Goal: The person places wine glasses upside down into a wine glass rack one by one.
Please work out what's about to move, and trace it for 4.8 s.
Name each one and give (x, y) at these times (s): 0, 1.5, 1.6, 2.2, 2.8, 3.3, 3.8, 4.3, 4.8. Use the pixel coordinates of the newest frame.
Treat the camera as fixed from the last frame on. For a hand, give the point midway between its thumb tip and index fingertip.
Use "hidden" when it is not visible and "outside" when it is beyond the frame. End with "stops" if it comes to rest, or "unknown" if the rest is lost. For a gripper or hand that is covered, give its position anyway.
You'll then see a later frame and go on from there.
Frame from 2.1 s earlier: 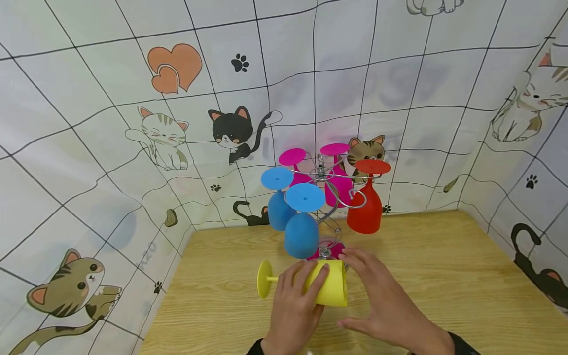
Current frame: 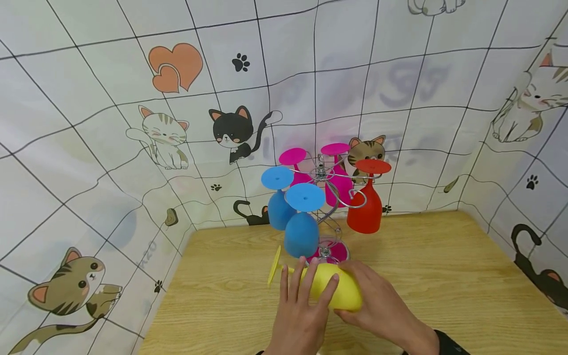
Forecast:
yellow plastic wine glass: (323, 283) (326, 278) (325, 279) (316, 284) (314, 279) (326, 278) (333, 271) stops
left hand: (335, 297) (311, 279) (314, 280) (324, 288) (321, 282) (335, 285) (342, 279) stops
right hand: (341, 292) (340, 291) (339, 291) (330, 297) (329, 292) (332, 282) (333, 272) stops

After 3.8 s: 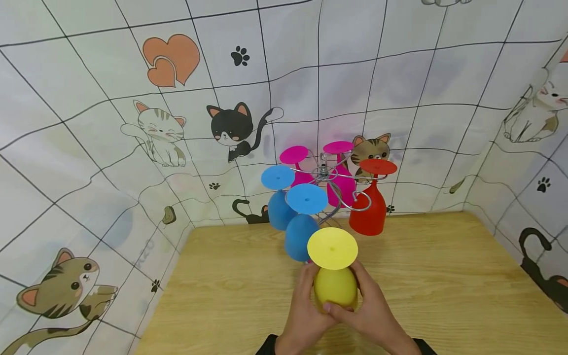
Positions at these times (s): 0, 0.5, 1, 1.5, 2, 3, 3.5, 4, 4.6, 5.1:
yellow plastic wine glass: (335, 276) (336, 275) (337, 277) (339, 279) (355, 267) (393, 221) (378, 215) (367, 216) (351, 219) (345, 225)
left hand: (344, 284) (344, 281) (344, 283) (343, 282) (346, 283) (363, 306) (363, 306) (362, 307) (360, 304) (358, 302)
right hand: (335, 277) (336, 276) (334, 279) (336, 282) (353, 271) (393, 226) (379, 219) (368, 220) (352, 225) (345, 228)

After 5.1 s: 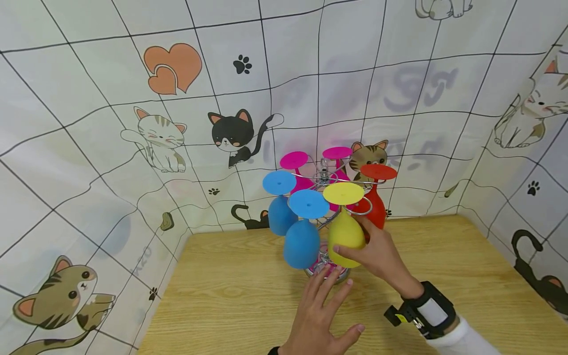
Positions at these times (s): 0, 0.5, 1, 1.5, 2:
yellow plastic wine glass: (345, 229) (349, 235) (357, 237) (362, 235) hidden
right hand: (346, 231) (350, 238) (358, 241) (363, 239) unknown

